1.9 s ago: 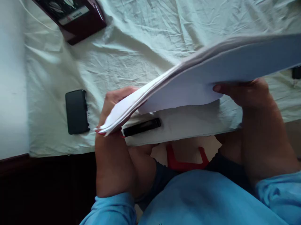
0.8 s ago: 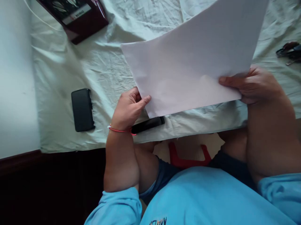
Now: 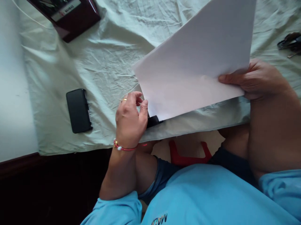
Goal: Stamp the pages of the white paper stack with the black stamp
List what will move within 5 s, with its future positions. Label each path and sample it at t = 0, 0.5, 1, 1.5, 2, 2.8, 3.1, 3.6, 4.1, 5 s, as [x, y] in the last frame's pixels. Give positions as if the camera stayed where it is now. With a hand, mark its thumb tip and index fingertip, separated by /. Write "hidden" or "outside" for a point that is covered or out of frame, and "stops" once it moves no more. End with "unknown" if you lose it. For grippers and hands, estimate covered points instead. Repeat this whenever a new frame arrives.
white paper stack: [198, 67] [196, 67] [197, 68] [196, 73] [193, 77] [193, 77] [194, 76] [194, 73] [192, 69] [193, 71]
black stapler-like stamp: [150, 122] [153, 121] [153, 117] [143, 122] [143, 122] [143, 122] [143, 122] [143, 122] [143, 122] [150, 122]
left hand: [145, 102]/[144, 96] [143, 107]/[150, 98] [140, 101]/[146, 95] [185, 133]/[176, 116] [109, 133]/[102, 122] [126, 117]/[117, 104] [127, 117]/[118, 103] [129, 115]/[121, 101] [117, 109]/[118, 105] [113, 70]/[119, 62]
right hand: [216, 80]/[221, 76] [216, 81]/[220, 77] [217, 82]/[220, 78] [219, 82]/[222, 82] [219, 85]/[221, 84] [219, 84]/[218, 81] [219, 83]/[220, 80] [219, 81]/[221, 78] [213, 79]/[218, 76] [216, 83]/[220, 80]

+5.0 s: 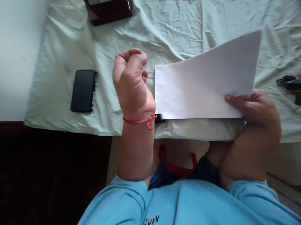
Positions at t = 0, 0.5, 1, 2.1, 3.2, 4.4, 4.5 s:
white paper stack: [205, 83] [215, 73] [214, 69] [220, 59] [227, 65] [221, 75] [221, 72]
left hand: [135, 62]/[142, 57] [151, 80]/[144, 78] [170, 85]/[163, 92] [169, 81]/[155, 98] [155, 69]/[157, 87] unknown
right hand: [223, 99]/[226, 98] [236, 96]/[243, 90] [238, 85]/[244, 83] [247, 85]/[254, 83] [244, 88]/[250, 87] [245, 94]/[250, 91] [246, 94]/[253, 91]

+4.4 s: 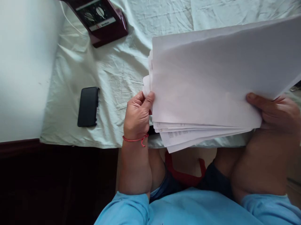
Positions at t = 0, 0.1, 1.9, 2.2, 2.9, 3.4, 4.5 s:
white paper stack: [216, 78] [216, 75] [202, 94] [210, 90] [208, 64] [215, 77] [216, 81]

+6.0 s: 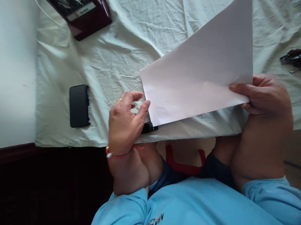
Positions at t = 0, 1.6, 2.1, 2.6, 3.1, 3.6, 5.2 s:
white paper stack: [202, 76] [204, 62] [191, 68] [193, 64] [217, 43] [212, 61] [227, 51]
left hand: [148, 100]/[144, 96] [172, 95]/[173, 94] [170, 92]/[170, 92] [188, 99]/[190, 103] [175, 88]/[168, 95] [174, 89]/[166, 92] [163, 83]/[166, 97]
right hand: [228, 89]/[231, 88] [227, 79]/[230, 81] [223, 82]/[214, 79] unknown

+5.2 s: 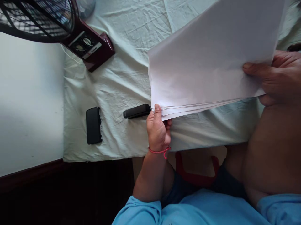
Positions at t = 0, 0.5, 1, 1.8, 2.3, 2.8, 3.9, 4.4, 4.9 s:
white paper stack: [214, 63] [217, 61] [218, 60] [200, 59] [210, 77] [200, 87] [206, 69] [206, 70] [204, 66]
black stapler-like stamp: [137, 112] [137, 112] [137, 112] [137, 112] hidden hidden [141, 110] [145, 112] [146, 111]
left hand: [159, 98]/[163, 111] [164, 102]/[158, 106] [154, 100]/[157, 104] [143, 104]/[147, 106] [143, 115]/[134, 111] [153, 106]/[148, 104] [136, 105]/[140, 104] [143, 105]/[148, 105] [139, 104]/[146, 106]

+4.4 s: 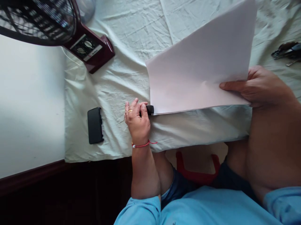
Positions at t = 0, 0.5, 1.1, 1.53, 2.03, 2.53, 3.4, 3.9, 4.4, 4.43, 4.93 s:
white paper stack: [203, 69] [201, 65] [198, 57] [195, 70] [199, 61] [205, 62] [203, 57] [203, 57] [206, 62] [205, 61] [202, 56]
black stapler-like stamp: [145, 111] [147, 110] [139, 111] [130, 113] stops
left hand: [143, 104]/[148, 104] [140, 103]/[147, 105] [121, 107]/[139, 104] [147, 101]/[144, 114] [142, 101]/[147, 114] [146, 102]/[148, 109] [154, 105]/[153, 112] unknown

